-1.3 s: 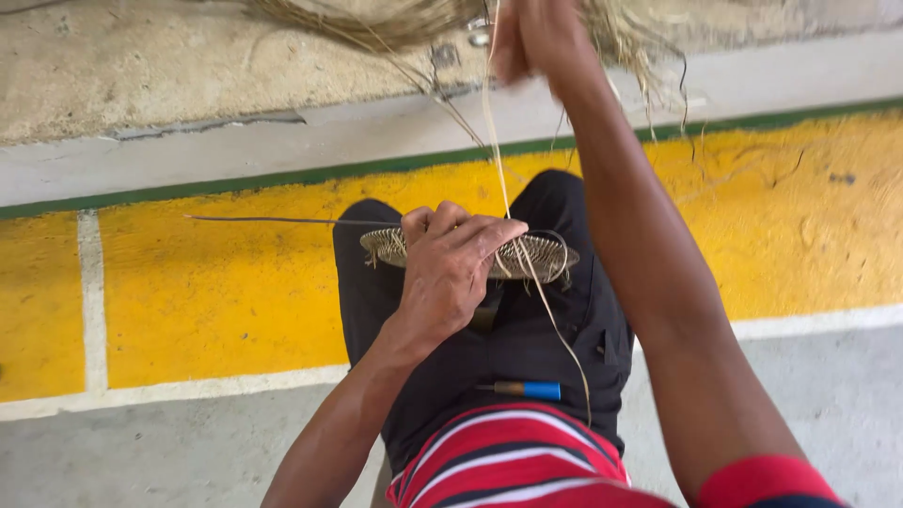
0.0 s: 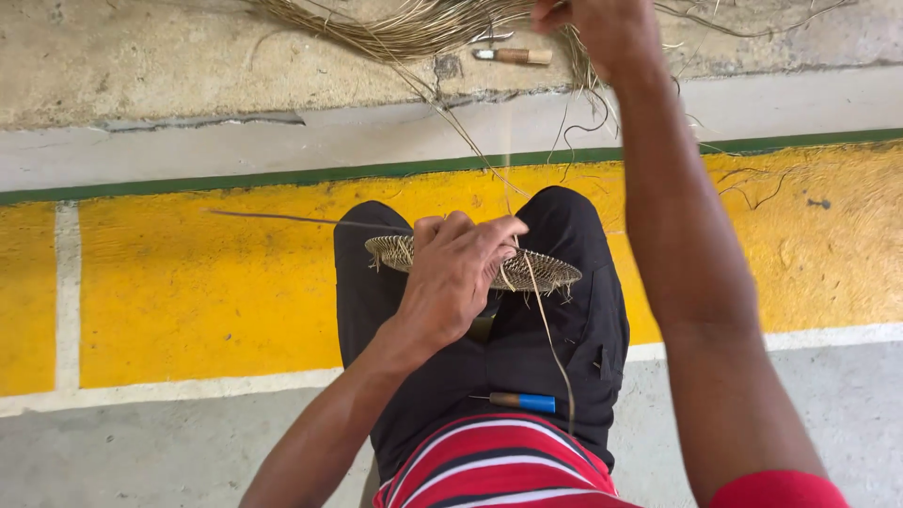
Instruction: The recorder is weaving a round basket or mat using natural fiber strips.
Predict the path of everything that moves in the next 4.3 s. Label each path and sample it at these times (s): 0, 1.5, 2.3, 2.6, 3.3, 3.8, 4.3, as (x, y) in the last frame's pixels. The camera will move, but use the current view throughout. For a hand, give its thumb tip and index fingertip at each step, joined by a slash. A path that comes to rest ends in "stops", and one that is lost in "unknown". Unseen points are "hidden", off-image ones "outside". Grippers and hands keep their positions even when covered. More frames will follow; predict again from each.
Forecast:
round woven basket: (473, 264) (474, 252) (474, 253) (471, 253) (471, 256) (464, 243) (469, 220)
wooden-handled knife: (514, 56) (548, 246) (555, 259) (546, 255) (552, 257) (618, 256) (536, 70)
long pale weaving strip: (508, 176) (556, 243) (521, 233) (522, 234) (524, 240) (522, 206) (506, 200)
short fiber strip offcut: (556, 353) hidden hidden (648, 302) (652, 317) (611, 370) (581, 420)
left hand: (508, 259)/(522, 234) (522, 208)/(511, 201) (526, 208)/(512, 204) (526, 211)/(513, 206) (529, 215)/(513, 208) (511, 203)/(498, 196) (488, 224)/(492, 201)

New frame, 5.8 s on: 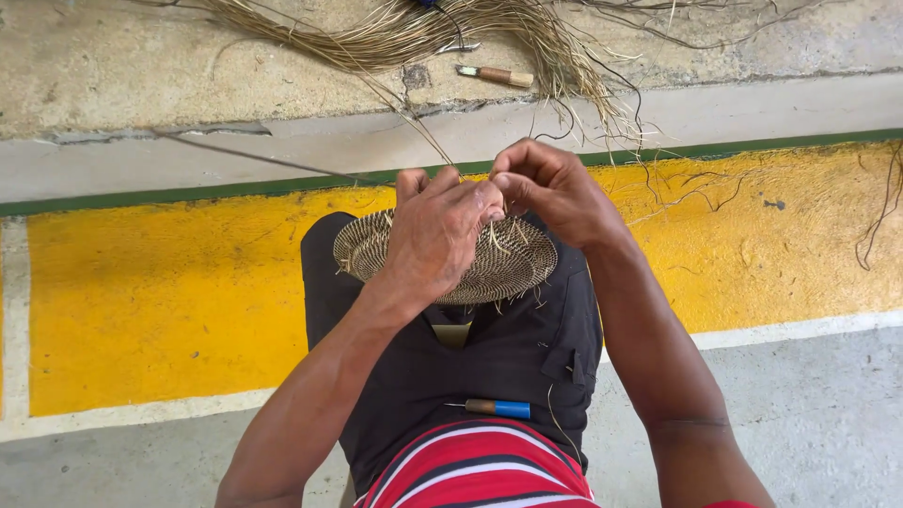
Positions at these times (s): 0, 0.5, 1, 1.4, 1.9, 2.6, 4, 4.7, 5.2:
round woven basket: (446, 254) (445, 250) (440, 258) (434, 260) (444, 264) (434, 273) (437, 285) stops
long pale weaving strip: (498, 212) (533, 150) (527, 157) (505, 232) (492, 167) (447, 133) (438, 195) (501, 205) (443, 219)
left hand: (494, 210)/(497, 193) (495, 192)/(493, 197) (498, 189)/(497, 193) (480, 188)/(482, 198) (489, 209)/(490, 210) (482, 234)/(481, 227) (471, 262)/(469, 249) (474, 258)/(470, 246) (471, 267)/(470, 253)
right hand: (500, 176)/(496, 177) (610, 84)/(601, 89) (769, 136)/(759, 120) (557, 260)/(542, 264) (556, 264)/(564, 263) (507, 243)/(518, 237) (485, 267)/(495, 259) (492, 268)/(503, 261) (485, 273)/(494, 266)

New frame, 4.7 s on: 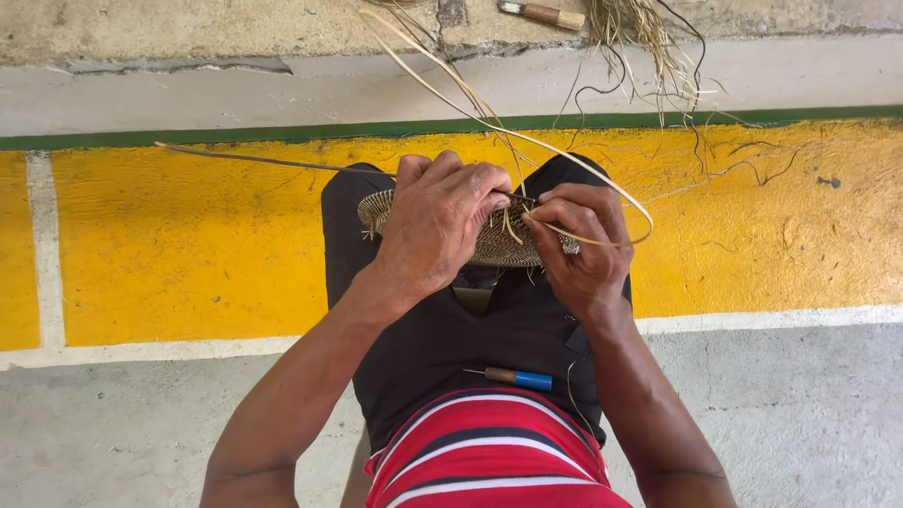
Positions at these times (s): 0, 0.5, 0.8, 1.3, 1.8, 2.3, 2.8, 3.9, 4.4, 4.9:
long pale weaving strip: (543, 145) (476, 159) (545, 270) (478, 391) (368, 368) (459, 339) (465, 387) (431, 362) (416, 398) (441, 275)
left hand: (509, 204)/(505, 191) (505, 214)/(505, 199) (501, 228)/(513, 191) (492, 231)/(527, 198) (506, 250)/(501, 228) (518, 214)/(517, 197) (506, 227)/(512, 208) (504, 225)/(511, 210) (498, 235)/(512, 224) (494, 205)/(507, 191)
right hand: (527, 217)/(540, 209) (518, 222)/(530, 214) (519, 238)/(535, 226) (554, 245)/(545, 218) (531, 237)/(520, 230) (542, 186)/(536, 186) (540, 214)/(529, 216) (539, 212)/(527, 213) (536, 223)/(527, 222) (502, 103)/(506, 116)

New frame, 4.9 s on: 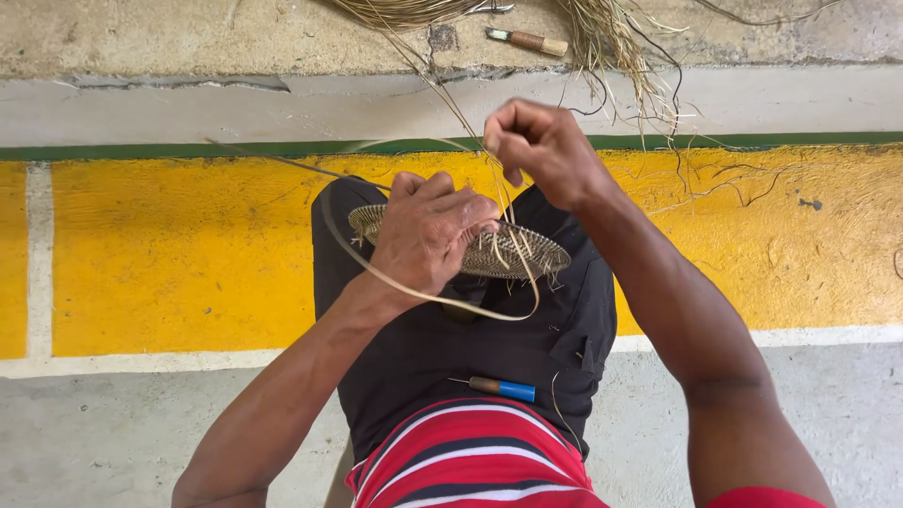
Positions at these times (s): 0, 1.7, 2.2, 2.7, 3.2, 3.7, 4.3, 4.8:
round woven basket: (459, 241) (475, 241) (480, 228) (477, 230) (466, 242) (466, 240) (462, 242) (457, 241)
long pale weaving strip: (430, 298) (537, 147) (524, 129) (507, 107) (485, 77) (498, 89) (613, 71) (682, 123)
left hand: (482, 231)/(495, 218) (516, 234)/(551, 214) (514, 225)/(553, 201) (521, 173)/(522, 167) (520, 174)/(519, 170) (504, 184)/(502, 178) (505, 194)/(499, 181) (495, 198)/(513, 176)
right hand: (491, 135)/(495, 147) (548, 24)/(565, 61) unknown

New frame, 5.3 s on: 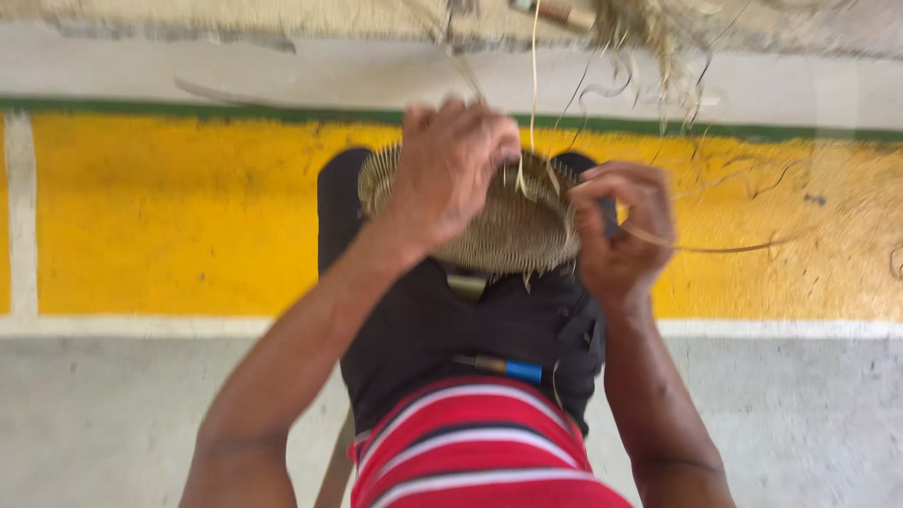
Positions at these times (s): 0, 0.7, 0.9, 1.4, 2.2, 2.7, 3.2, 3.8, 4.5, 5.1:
round woven basket: (470, 210) (506, 207) (503, 212) (500, 218) (499, 222) (490, 216) stops
blue-handled awl: (505, 367) (526, 366) (586, 286) (559, 268) (568, 271) (570, 277) (562, 276) (553, 277) stops
long pale weaving strip: (755, 246) (413, 96) (401, 111) (421, 196) (513, 223) (509, 242) (520, 247) (528, 250) (530, 251) (559, 264)
left hand: (516, 153)/(513, 138) (525, 190)/(500, 169) (520, 198)/(501, 178) (517, 220)/(506, 204) (514, 216)/(473, 186) (519, 216)/(491, 195) (520, 217)/(495, 197) (513, 216)/(497, 196) (507, 217)/(493, 199) (521, 215)/(508, 196)
right hand: (564, 188)/(586, 183) (526, 373)/(525, 344) (565, 285)/(562, 243) (543, 271)/(537, 230) (555, 256)/(547, 208) (540, 265)/(545, 221) (537, 271)/(538, 220) (529, 261)/(531, 215) (531, 260)/(530, 213) (540, 256)/(534, 213)

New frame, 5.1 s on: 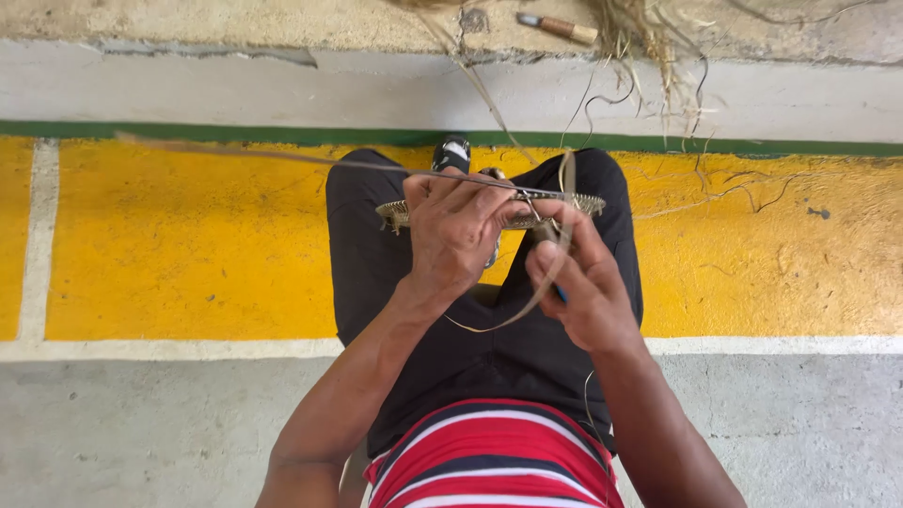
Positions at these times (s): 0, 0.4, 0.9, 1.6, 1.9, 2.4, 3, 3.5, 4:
blue-handled awl: (550, 251) (554, 258) (553, 255) (548, 258) (548, 265) (545, 265) (546, 265) (534, 261) (532, 259)
long pale weaving strip: (560, 254) (620, 287) (634, 304) (636, 317) (634, 324) (632, 323) (641, 320) (640, 314) (640, 312)
left hand: (523, 208)/(510, 189) (526, 208)/(509, 190) (526, 220)/(510, 201) (521, 222)/(509, 201) (521, 224)/(511, 205) (515, 219)/(505, 201) (508, 219)/(497, 202) (505, 215)/(496, 200) (499, 217)/(490, 196)
right hand: (542, 248)/(536, 208) (547, 259)/(544, 211) (547, 261)/(539, 220) (538, 270)/(529, 227) (535, 275)/(537, 226) (532, 275)/(533, 224) (530, 272)/(531, 220) (520, 266)/(522, 217) (519, 264)/(517, 215)

